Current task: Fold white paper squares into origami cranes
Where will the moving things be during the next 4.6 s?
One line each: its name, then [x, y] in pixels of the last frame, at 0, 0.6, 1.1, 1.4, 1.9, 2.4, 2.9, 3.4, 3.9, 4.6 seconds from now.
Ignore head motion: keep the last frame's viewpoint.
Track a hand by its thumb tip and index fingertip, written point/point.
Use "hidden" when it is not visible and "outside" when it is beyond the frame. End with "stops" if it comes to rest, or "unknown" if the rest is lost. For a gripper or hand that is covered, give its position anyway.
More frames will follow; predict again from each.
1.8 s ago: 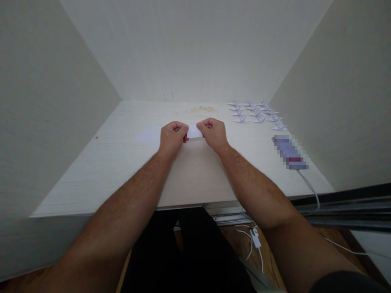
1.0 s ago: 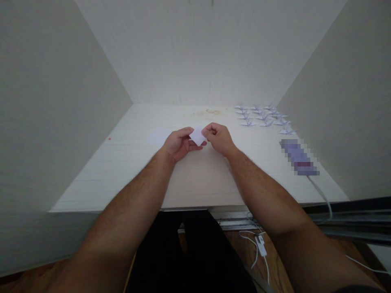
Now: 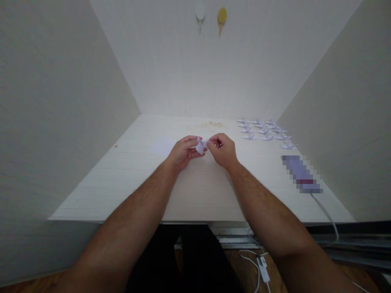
folded white paper square: [201, 147] [203, 151] [203, 154] [203, 154] [202, 154] [197, 155] stops
left hand: [200, 142]/[201, 140] [201, 148]/[202, 147] [200, 149]/[201, 152] [200, 150]/[200, 153] [199, 150]/[198, 153] [197, 148]/[196, 150] [196, 146]/[196, 147] [197, 146]/[196, 148] [197, 146]/[196, 148] [201, 145]/[199, 147]
right hand: [209, 143]/[210, 143] [210, 143]/[208, 144] [208, 145]/[209, 148] [208, 146]/[209, 149] [207, 148]/[205, 150] [205, 151]/[201, 149] [206, 150]/[201, 148] [207, 149]/[205, 148] stops

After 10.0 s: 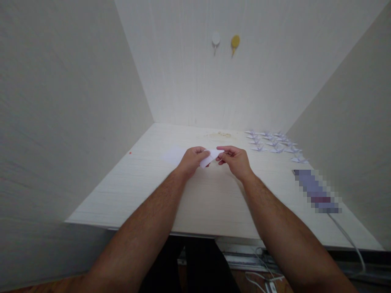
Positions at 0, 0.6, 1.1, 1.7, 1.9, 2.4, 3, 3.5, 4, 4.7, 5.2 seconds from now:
folded white paper square: [211, 156] [212, 159] [212, 158] [212, 160] [212, 161] [211, 163] [211, 164] [210, 165] [210, 167] [209, 164] [213, 166]
right hand: [218, 154]/[217, 149] [215, 156]/[217, 158] [218, 154]/[219, 157] [214, 163]/[217, 168] [213, 163]/[216, 168] [213, 164]/[217, 169] [212, 165]/[216, 170] [213, 163]/[216, 168] [214, 161]/[216, 165] [219, 156]/[221, 159] [222, 156]/[225, 159]

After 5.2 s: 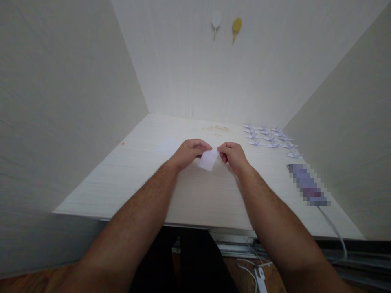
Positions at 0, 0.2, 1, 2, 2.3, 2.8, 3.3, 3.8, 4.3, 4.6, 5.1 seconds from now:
folded white paper square: [208, 159] [208, 154] [213, 152] [211, 155] [210, 155] [205, 154] [205, 154] [205, 156] [207, 160] [206, 159] [205, 154]
left hand: [207, 153]/[211, 149] [209, 151]/[210, 148] [207, 152]/[207, 153] [207, 151]/[206, 153] [205, 152]/[205, 152] [204, 148]/[202, 147] [205, 147]/[203, 148] [206, 149]/[204, 150] [208, 153]/[207, 153] [207, 151]/[206, 153] [203, 147]/[201, 148]
right hand: [218, 149]/[221, 152] [216, 149]/[220, 153] [215, 148]/[217, 152] [214, 151]/[209, 150] [213, 151]/[208, 149] [214, 154]/[208, 152] [214, 154]/[209, 152] [214, 154]/[208, 151] [211, 154]/[213, 157] [211, 154]/[214, 157] [218, 147]/[219, 150]

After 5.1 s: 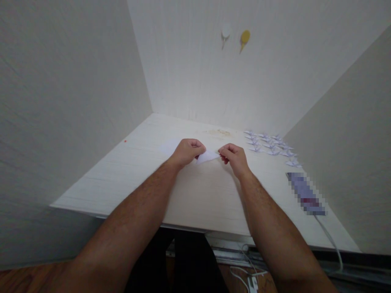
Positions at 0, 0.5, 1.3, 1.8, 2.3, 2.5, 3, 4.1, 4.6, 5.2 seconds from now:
folded white paper square: [208, 156] [207, 161] [208, 157] [208, 151] [213, 151] [214, 149] [214, 150] [216, 155] [217, 152] [215, 151]
left hand: [206, 149]/[204, 151] [211, 155]/[209, 156] [208, 151]/[207, 153] [207, 146]/[206, 144] [214, 153]/[213, 148] [216, 158]/[215, 148] [215, 156]/[214, 148] [214, 148]/[211, 153] [214, 149]/[212, 149] [212, 148]/[208, 147]
right hand: [221, 151]/[221, 154] [216, 156]/[218, 159] [215, 154]/[219, 158] [216, 153]/[218, 151] [213, 152]/[216, 151] [214, 152]/[217, 151] [215, 152]/[216, 151] [217, 156]/[216, 155] [222, 154]/[220, 153] [211, 161]/[211, 156]

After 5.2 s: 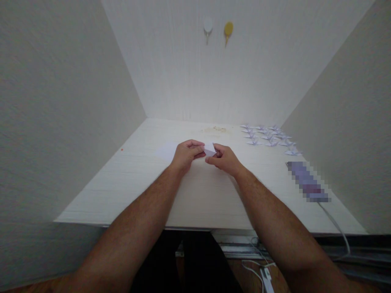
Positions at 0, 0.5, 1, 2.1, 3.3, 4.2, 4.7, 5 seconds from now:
right hand: [205, 160]/[206, 155] [212, 146]/[213, 150] [212, 146]/[215, 148] [212, 144]/[215, 146] [211, 144]/[212, 145] [210, 144]/[211, 147] [208, 147]/[210, 151] [208, 148]/[209, 150]

